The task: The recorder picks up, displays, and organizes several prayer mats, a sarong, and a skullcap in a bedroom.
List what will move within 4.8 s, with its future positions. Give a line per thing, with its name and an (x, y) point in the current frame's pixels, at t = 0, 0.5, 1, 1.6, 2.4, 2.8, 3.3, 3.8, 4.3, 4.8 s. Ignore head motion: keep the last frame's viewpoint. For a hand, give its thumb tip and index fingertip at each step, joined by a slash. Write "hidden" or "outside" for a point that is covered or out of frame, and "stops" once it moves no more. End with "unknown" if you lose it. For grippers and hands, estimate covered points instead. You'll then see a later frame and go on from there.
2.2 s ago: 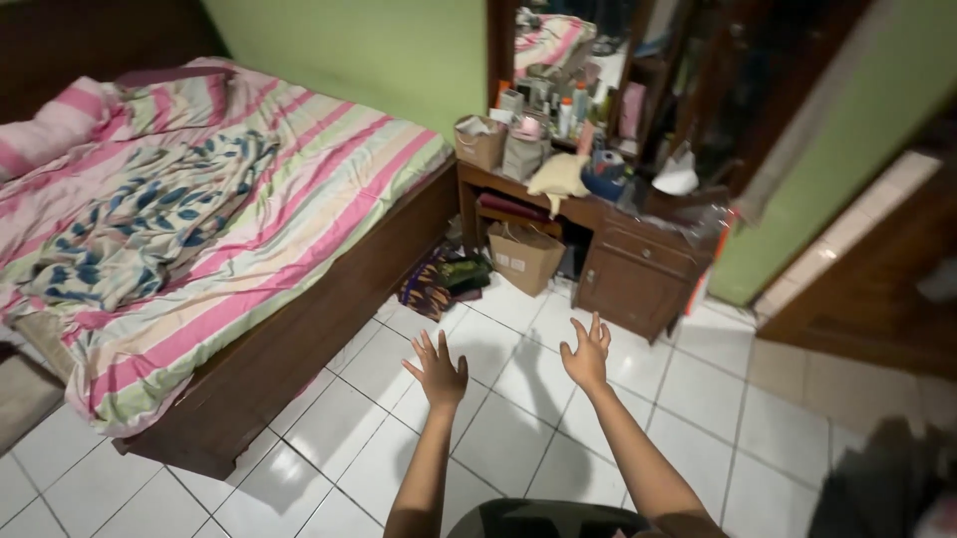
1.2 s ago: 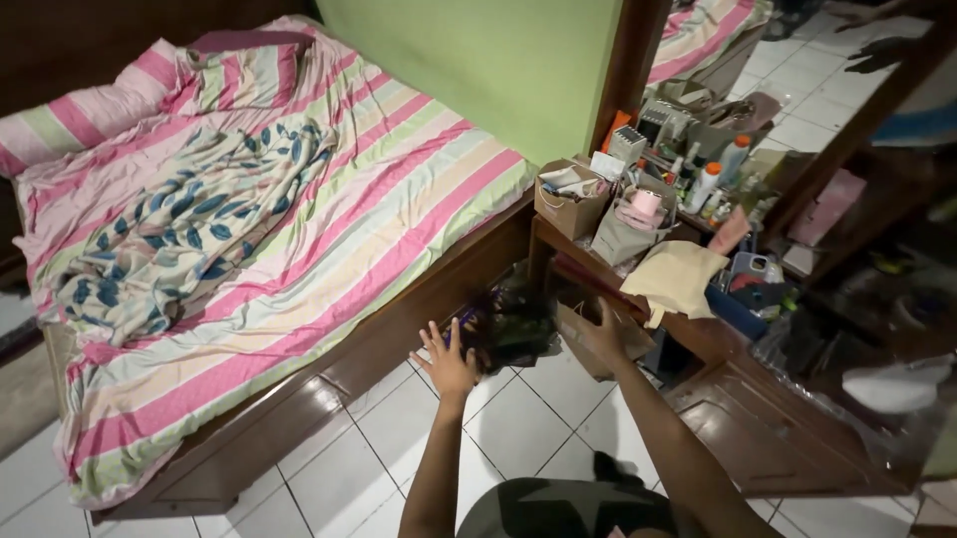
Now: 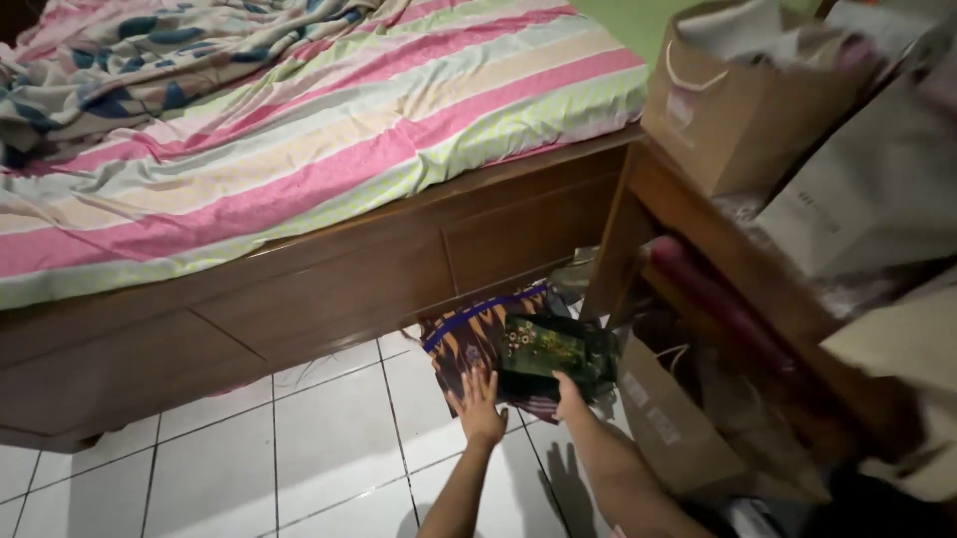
green and gold prayer mat: (550, 356) (555, 342) (562, 328) (483, 318) (321, 437) (120, 469) outside outside outside outside
left hand: (506, 408)/(491, 366) (498, 410)/(483, 369) (505, 410)/(485, 375) (438, 378)/(421, 338) (266, 328)/(318, 300) (262, 372)/(251, 336) outside outside outside unknown
right hand: (553, 365)/(556, 380) (578, 346)/(572, 368) (567, 320)/(571, 317) (545, 222)/(535, 213) (335, 326)/(370, 236) (229, 445)/(242, 313) (207, 350)/(157, 355) outside outside outside

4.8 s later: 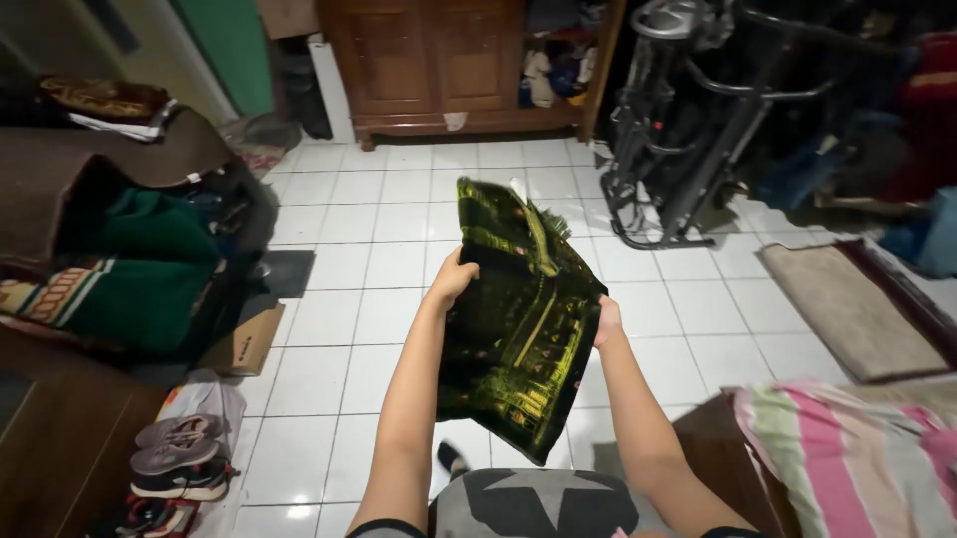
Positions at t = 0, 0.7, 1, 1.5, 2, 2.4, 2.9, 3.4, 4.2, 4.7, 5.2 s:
green and gold prayer mat: (516, 323) (470, 231) (449, 218) (395, 163) (349, 138) (304, 132) (214, 104) (93, 74) (101, 151) (104, 173) (85, 148)
left hand: (478, 271)/(483, 251) (427, 207)/(432, 200) (420, 178)/(422, 178) (386, 157)/(382, 144) (327, 113)/(327, 108) (271, 98)/(245, 95) (181, 172)/(191, 215) (94, 108)/(87, 113) (75, 190)/(84, 205) (65, 210)/(69, 221) (104, 163)/(60, 171)
right hand: (592, 289)/(573, 289) (538, 203)/(522, 214) (491, 182)/(512, 166) (387, 143)/(386, 123) (352, 119)/(335, 116) (312, 103)/(303, 105) (243, 80)/(234, 85) (147, 76)/(126, 77) (154, 142)/(165, 150) (165, 170)/(172, 175) (120, 156)/(108, 143)

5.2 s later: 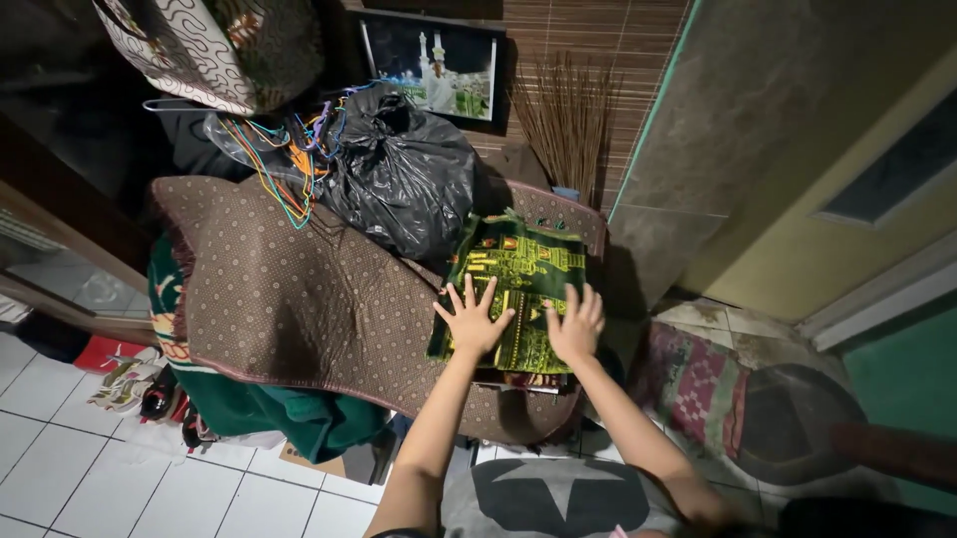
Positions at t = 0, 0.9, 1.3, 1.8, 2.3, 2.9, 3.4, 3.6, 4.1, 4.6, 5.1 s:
green and gold prayer mat: (514, 294) (487, 279) (487, 279) (487, 279) (487, 279) (487, 279) hidden hidden hidden hidden hidden
left hand: (514, 311)/(492, 277) (505, 298)/(483, 261) (495, 293)/(473, 259) (479, 321)/(450, 291) (414, 404)/(379, 394) outside outside outside outside unknown
right hand: (552, 307)/(571, 285) (502, 291)/(509, 264) (491, 289)/(501, 260) (493, 317)/(502, 287) (430, 382)/(422, 354) outside outside outside outside outside outside

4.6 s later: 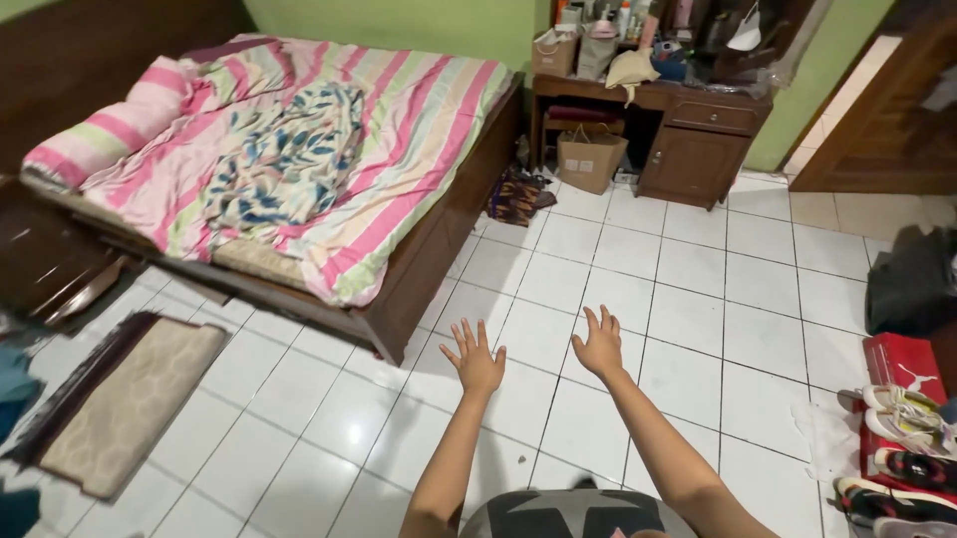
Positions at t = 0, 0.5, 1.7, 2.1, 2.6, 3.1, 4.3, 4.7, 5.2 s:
brown and orange sarong with blue stripe: (514, 199) (514, 199) (514, 199) (514, 199) (514, 227) (513, 207) (550, 119) (598, 101) (711, 126)
left hand: (503, 347)/(477, 318) (506, 262)/(486, 237) (503, 202)/(487, 180) (514, 236)/(499, 217) (514, 250)/(497, 234) (519, 221)/(501, 215) (538, 111)/(528, 99) (550, 126)/(574, 149) (681, 135)/(701, 142)
right hand: (572, 339)/(585, 307) (566, 252)/(579, 228) (553, 199)/(561, 184) (535, 235)/(542, 225) (526, 251)/(529, 250) (524, 194)/(518, 199) (567, 67)/(559, 72) (633, 36)/(619, 43) (769, 106)/(751, 101)

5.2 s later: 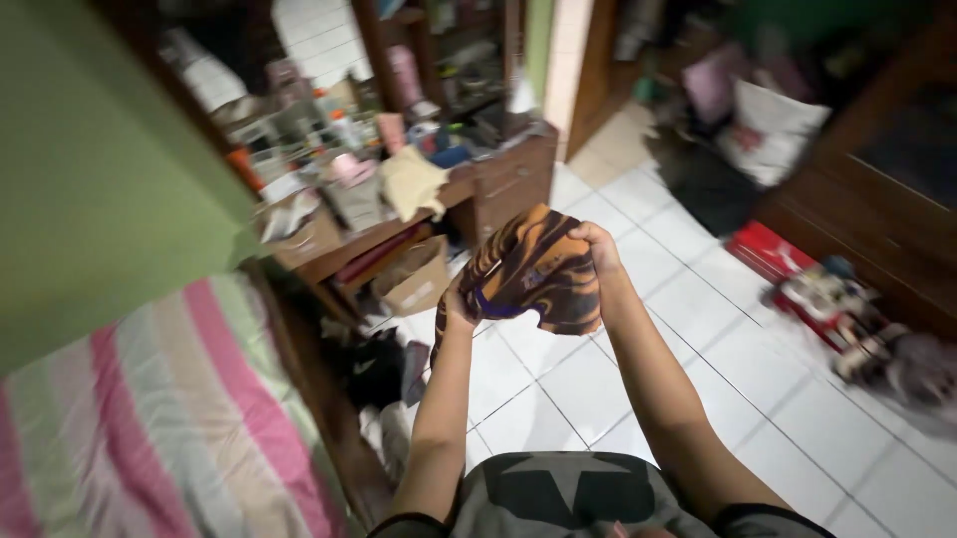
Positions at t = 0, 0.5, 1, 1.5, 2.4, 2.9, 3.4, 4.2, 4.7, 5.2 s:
brown and orange sarong with blue stripe: (526, 275) (701, 337) outside outside outside hidden hidden hidden outside outside
left hand: (460, 266)/(482, 258) (677, 268)/(679, 273) outside outside unknown
right hand: (573, 230)/(541, 228) (798, 323)/(753, 323) outside outside unknown

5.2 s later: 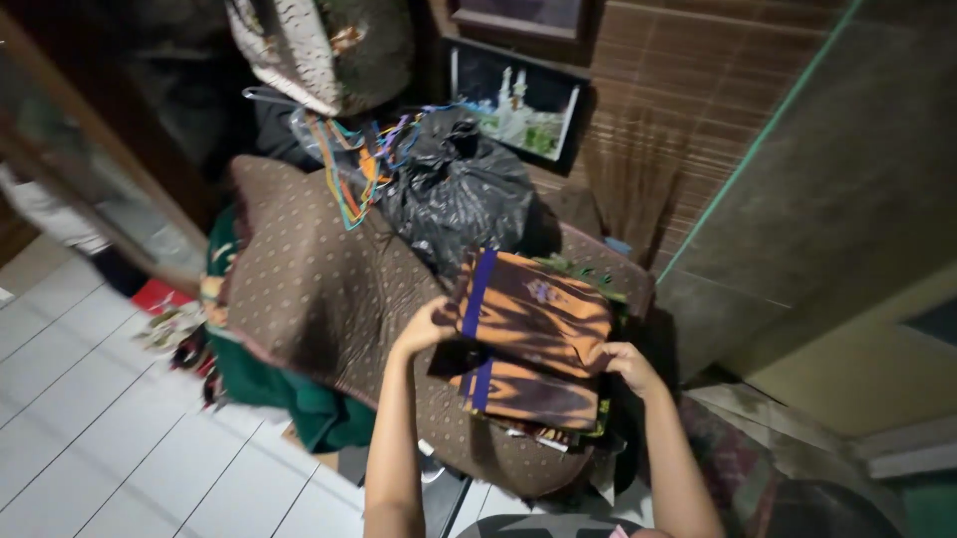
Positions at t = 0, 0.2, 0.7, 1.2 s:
brown and orange sarong with blue stripe: (531, 335) (534, 341) (438, 297) hidden
left hand: (460, 326)/(458, 306) (458, 373)/(450, 355) outside outside
right hand: (604, 367)/(590, 363) (591, 387)/(582, 385) (284, 394)/(269, 365) outside

